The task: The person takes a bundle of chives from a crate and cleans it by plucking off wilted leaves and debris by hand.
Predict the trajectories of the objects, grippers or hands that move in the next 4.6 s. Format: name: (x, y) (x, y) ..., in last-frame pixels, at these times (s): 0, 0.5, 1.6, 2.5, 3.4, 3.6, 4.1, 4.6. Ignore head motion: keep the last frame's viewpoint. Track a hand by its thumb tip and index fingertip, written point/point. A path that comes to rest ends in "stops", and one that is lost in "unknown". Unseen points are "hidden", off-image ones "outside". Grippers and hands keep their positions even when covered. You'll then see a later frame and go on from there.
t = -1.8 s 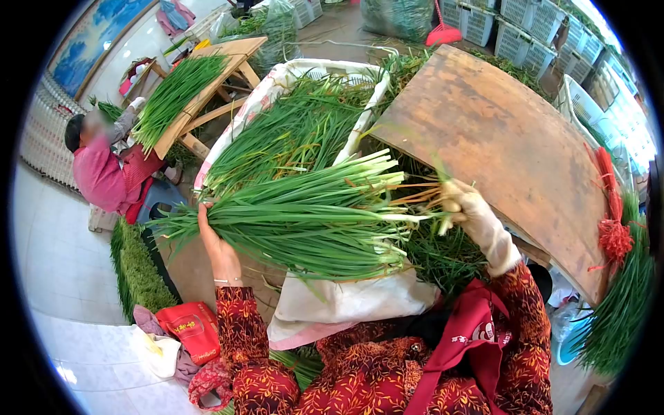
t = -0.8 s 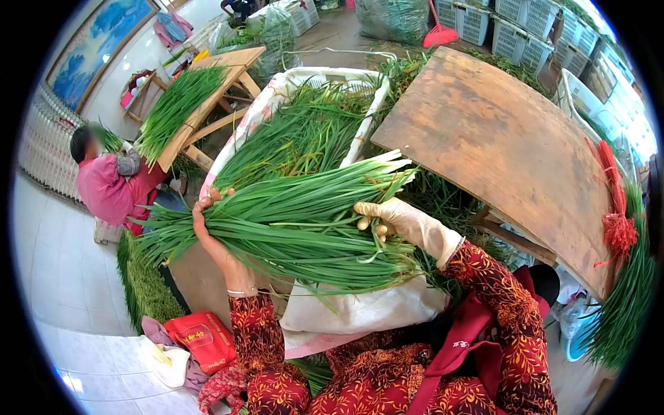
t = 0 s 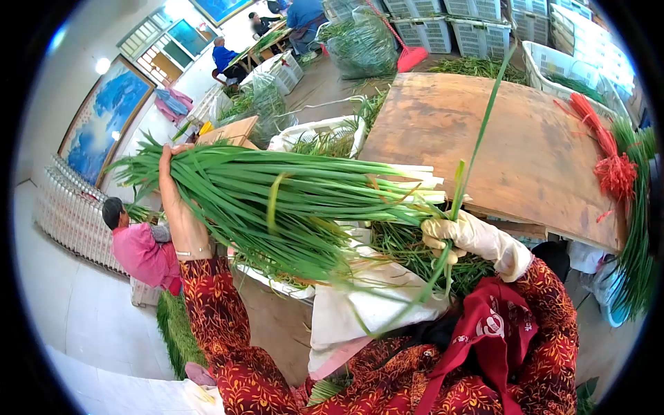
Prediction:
bundle of green chives: (272, 197) (255, 164) (217, 149) (227, 150) (221, 142) (226, 133) (232, 124) (236, 122)
left hand: (164, 161)/(174, 146) (148, 104)/(165, 97) (118, 91)/(122, 99) (132, 82)/(139, 87) (124, 81)/(130, 88) (137, 65)/(141, 72) (137, 44)/(145, 53) (125, 53)/(129, 62)
right hand: (424, 224)/(439, 249) (454, 228)/(464, 255) (357, 170)/(354, 155) (430, 234)/(433, 231) (444, 229)/(447, 229) (381, 233)/(380, 202) (370, 179)/(364, 186) (355, 228)/(350, 192)

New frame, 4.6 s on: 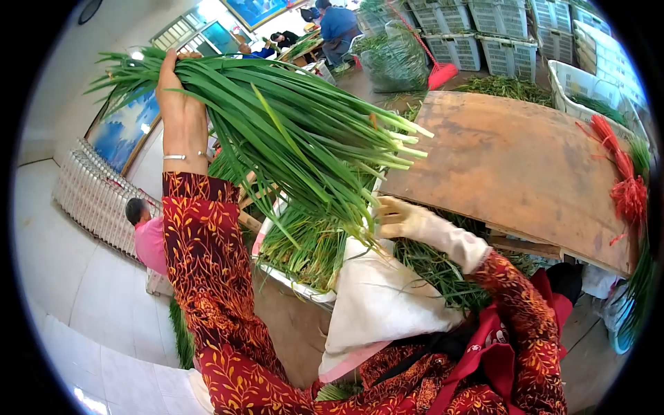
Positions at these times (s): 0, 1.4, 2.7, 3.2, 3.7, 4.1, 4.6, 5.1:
bundle of green chives: (278, 127) (280, 144) (277, 133) (271, 135) (264, 143) (267, 146) (286, 125) (275, 147)
left hand: (173, 50)/(177, 59) (178, 65)/(185, 77) (178, 57)/(184, 66) (174, 62)/(181, 69) (164, 72)/(170, 83) (163, 70)/(169, 81) (190, 39)/(201, 49) (187, 75)/(197, 80)
right hand: (382, 234)/(380, 202) (405, 188)/(391, 199) (422, 197)/(416, 202) (380, 194)/(372, 201) (420, 228)/(419, 215) (412, 244)/(419, 246) (388, 149)/(392, 164) (452, 266)/(455, 255)

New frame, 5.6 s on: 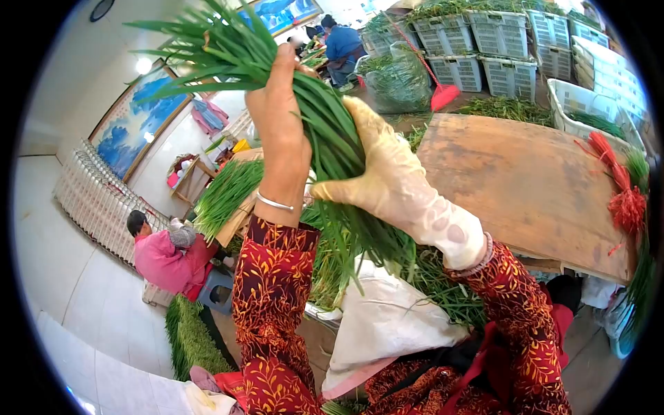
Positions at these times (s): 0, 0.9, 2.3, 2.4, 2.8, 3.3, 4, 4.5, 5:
bundle of green chives: (327, 140) (423, 181) (344, 290) (344, 292) (348, 290) (339, 302) (346, 311) stops
left hand: (286, 47)/(294, 60) (419, 85)/(421, 83) (273, 284)/(279, 284) (272, 284)/(278, 283) (273, 278)/(277, 275) (258, 284)/(267, 288) (275, 290)/(285, 288) (277, 295)/(289, 290) (276, 299)/(284, 294)
right hand: (324, 186)/(354, 96) (421, 150)/(400, 154) (393, 297)/(398, 292) (409, 278)/(410, 275) (409, 220)/(416, 214) (420, 257)/(422, 246) (398, 269)/(384, 268) (427, 260)/(428, 268) (451, 259)/(454, 265)

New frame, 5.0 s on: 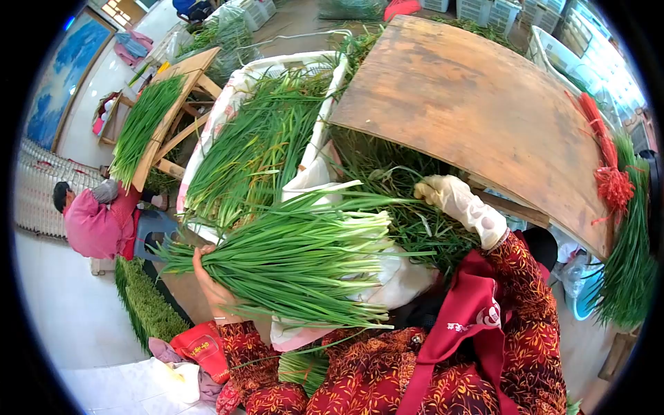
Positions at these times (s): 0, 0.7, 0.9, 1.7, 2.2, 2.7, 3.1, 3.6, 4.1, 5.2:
bundle of green chives: (285, 259) (290, 262) (290, 264) (290, 262) (292, 260) (292, 260) (288, 258) (293, 264) (278, 261) (261, 266)
loose chive stalk: hidden hidden hidden hidden hidden (368, 196) (375, 195) (390, 187) (484, 14) hidden
left hand: (197, 255)/(206, 246) (210, 258)/(206, 244) (208, 257)/(205, 244) (208, 255)/(209, 241) (213, 258)/(206, 243) (213, 260)/(204, 244) (208, 258)/(203, 242) (210, 259)/(208, 245) (185, 244)/(193, 239) (189, 247)/(189, 229)
right hand: (420, 189)/(422, 196) (397, 211)/(397, 203) (403, 211)/(400, 205) (429, 210)/(428, 208) (405, 216)/(401, 199) (410, 208)/(405, 197) (421, 199)/(416, 197) (457, 195)/(452, 195) (581, 83)/(567, 73) (288, 197)/(288, 182)

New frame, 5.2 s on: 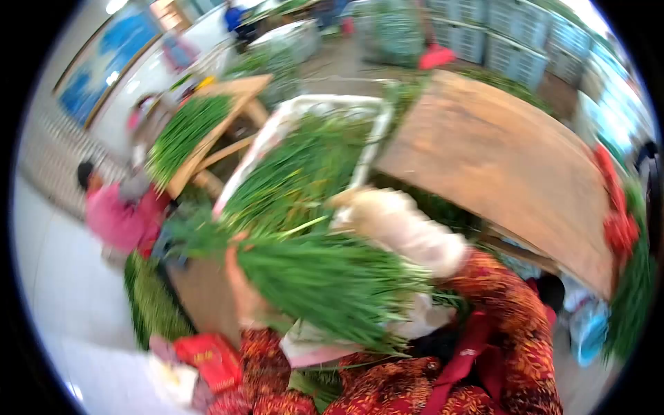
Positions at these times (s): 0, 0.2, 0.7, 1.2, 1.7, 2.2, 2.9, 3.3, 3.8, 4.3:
bundle of green chives: (311, 280) (320, 281) (331, 277) (319, 275) (309, 269) (305, 271) (305, 265) (304, 262) (308, 260) (313, 270)
left hand: (247, 252)/(245, 237) (288, 253)/(261, 223) (270, 258)/(260, 239) (233, 255)/(247, 249) (224, 251)/(237, 246) (224, 254)/(238, 248) (223, 254)/(236, 245) (221, 249)/(232, 240) (227, 245)/(238, 239) (231, 252)/(244, 247)
right hand: (344, 223)/(344, 211) (332, 231)/(334, 227) (572, 250)/(574, 246) (404, 270)/(396, 262) (426, 238)/(424, 234) (385, 242)/(380, 236) (379, 236)/(380, 225) (378, 220)/(374, 220) (378, 219)/(372, 227) (459, 258)/(461, 267)

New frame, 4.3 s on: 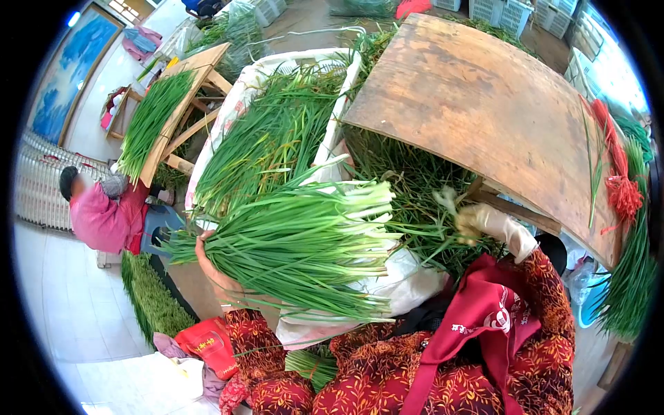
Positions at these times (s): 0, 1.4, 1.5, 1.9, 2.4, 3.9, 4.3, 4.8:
left hand: (199, 241)/(212, 232) (192, 244)/(196, 236) (193, 245)/(198, 238) (194, 244)/(199, 238) (198, 243)/(202, 239) (196, 247)/(205, 243) (201, 242)/(209, 240) (205, 247)/(211, 239)
right hand: (458, 220)/(461, 230) (374, 201)/(364, 199) (365, 206)/(359, 205) (436, 213)/(438, 215) (392, 166)/(382, 180) (406, 174)/(403, 188) (377, 172)/(374, 190) (414, 193)/(415, 185)

